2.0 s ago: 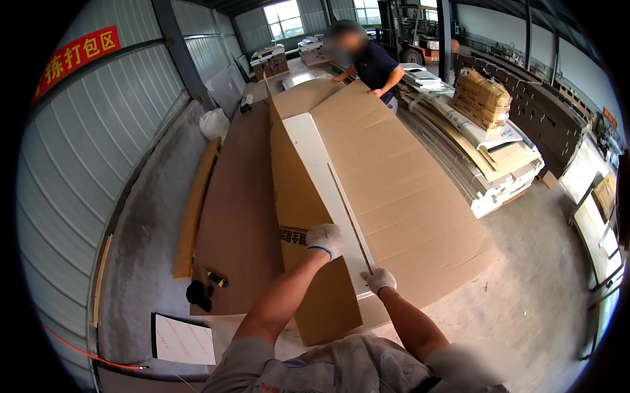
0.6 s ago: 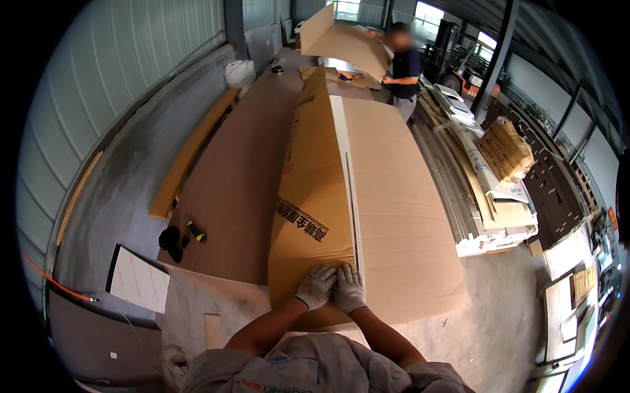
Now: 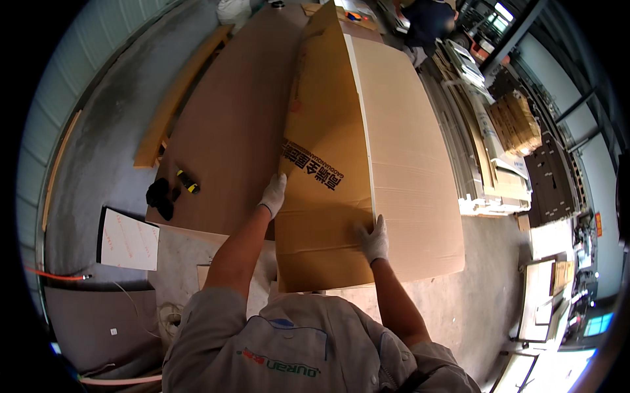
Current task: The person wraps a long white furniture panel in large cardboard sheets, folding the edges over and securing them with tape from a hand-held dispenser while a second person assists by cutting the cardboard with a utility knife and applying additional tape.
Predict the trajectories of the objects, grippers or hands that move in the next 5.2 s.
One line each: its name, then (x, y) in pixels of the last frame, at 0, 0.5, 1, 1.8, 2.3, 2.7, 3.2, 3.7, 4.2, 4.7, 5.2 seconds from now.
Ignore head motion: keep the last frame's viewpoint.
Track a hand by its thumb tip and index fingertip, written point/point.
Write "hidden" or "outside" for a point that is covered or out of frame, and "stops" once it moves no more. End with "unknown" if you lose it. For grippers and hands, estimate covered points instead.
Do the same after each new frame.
large printed cardboard sheet: (349, 142) (391, 139) (386, 154) (351, 144) (352, 130) (353, 122) (344, 115) (339, 114) (344, 121) (343, 113) (345, 112)
long white furniture panel: (365, 123) (346, 127) (342, 138) (366, 144) (369, 123) stops
left hand: (285, 175)/(277, 174) (281, 151)/(290, 159) (298, 126)/(297, 133) (319, 152)/(308, 136) (322, 154)/(311, 136) (323, 154)/(313, 136) (328, 161)/(318, 140) (316, 179)/(294, 159) (311, 160)/(295, 138) (314, 114)/(308, 98) (323, 75)/(317, 66)
right hand: (358, 225)/(381, 214) (366, 197)/(370, 195) (356, 185)/(367, 181) (362, 182)/(363, 178) (333, 181)/(358, 165) unknown

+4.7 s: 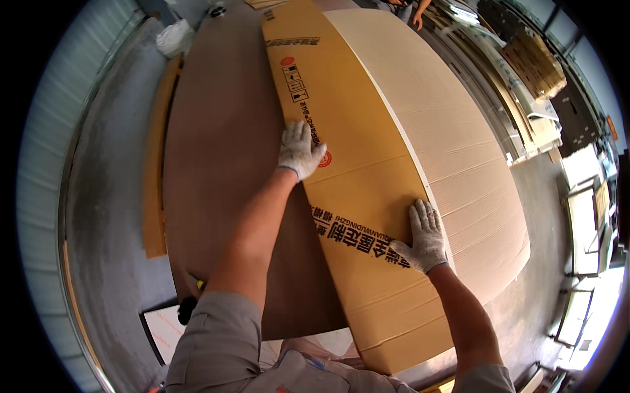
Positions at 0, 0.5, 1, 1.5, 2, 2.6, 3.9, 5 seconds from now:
large printed cardboard sheet: (364, 133) (363, 125) (365, 130) (373, 154) (404, 198) (421, 217) (405, 187) (406, 194)
left hand: (323, 145)/(304, 123) (308, 77)/(293, 67) (302, 81)/(287, 69) (366, 260)/(357, 228) (377, 260)/(365, 229) unknown
right hand: (393, 243)/(417, 206) (394, 262)/(422, 223) (391, 255)/(414, 218) (388, 238)/(413, 205) (392, 306)/(426, 279) (392, 316)/(421, 294) (396, 325)/(421, 295) (398, 329)/(419, 297)

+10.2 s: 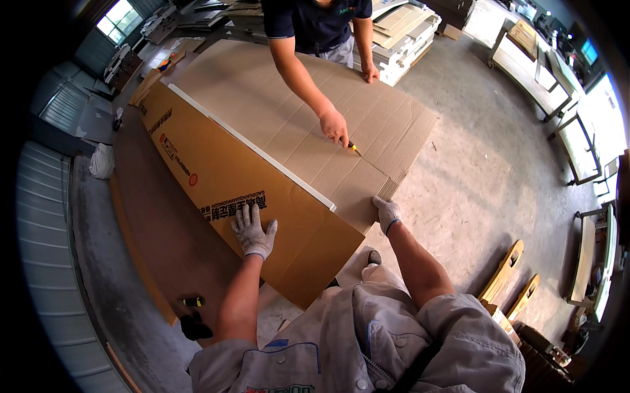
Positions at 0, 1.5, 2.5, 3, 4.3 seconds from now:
large printed cardboard sheet: (236, 162) (233, 162) (231, 162) (232, 161) (221, 145)
left hand: (274, 222)/(254, 205) (275, 223)/(255, 205) (275, 222)/(255, 206) (274, 223)/(254, 206) (243, 222)/(217, 233)
right hand: (373, 196)/(372, 196) (374, 196)/(373, 195) (374, 196)/(374, 196) (374, 197)/(372, 196) (348, 141)/(339, 160)

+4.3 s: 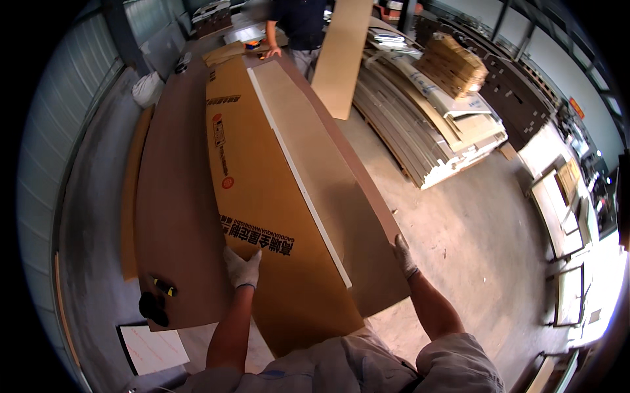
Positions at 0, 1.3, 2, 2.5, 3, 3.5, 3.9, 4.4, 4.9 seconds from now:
large printed cardboard sheet: (276, 172) (258, 174) (251, 180) (221, 169) (247, 175) (260, 186) (258, 186) (264, 204) (264, 197)
left hand: (257, 253)/(225, 247) (255, 254)/(227, 252) (320, 240)/(319, 228) (237, 219)/(221, 228) (301, 216)/(290, 205) (257, 246)/(236, 234) (300, 240)/(281, 220) (310, 240)/(289, 216) (331, 262)/(313, 234)
right hand: (391, 235)/(373, 245) (284, 136)/(279, 141) (299, 175)/(292, 175) (287, 196)/(288, 185) (283, 203)/(288, 182) (295, 207)/(289, 194) (293, 192)/(298, 181) (336, 288)/(346, 266) (336, 292)/(347, 287)

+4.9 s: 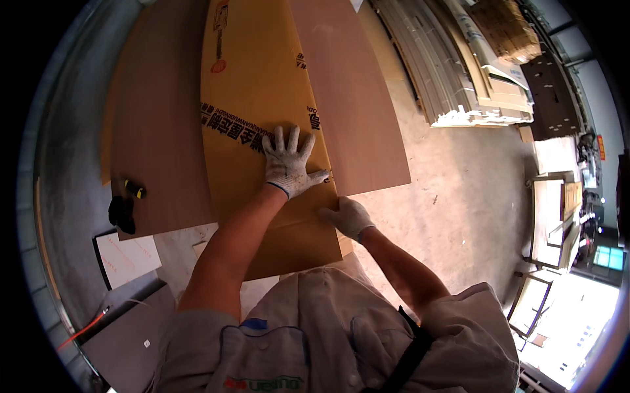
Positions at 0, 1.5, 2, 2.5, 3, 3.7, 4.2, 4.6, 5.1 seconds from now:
large printed cardboard sheet: (259, 84) (257, 51) (252, 50) (255, 52) (248, 56) (239, 57) (248, 61) (250, 65) (253, 56)
left hand: (323, 174)/(309, 135) (237, 66)/(218, 58) (277, 66)/(268, 52) (270, 128)/(257, 108) (251, 159)/(226, 147) stops
right hand: (322, 210)/(335, 207) (285, 53)/(302, 52) (288, 62)/(301, 49) (286, 69)/(297, 56) (288, 67)/(297, 54) (245, 70)/(248, 65) (201, 103)/(204, 101) (204, 102)/(207, 95) (218, 95)/(213, 76)

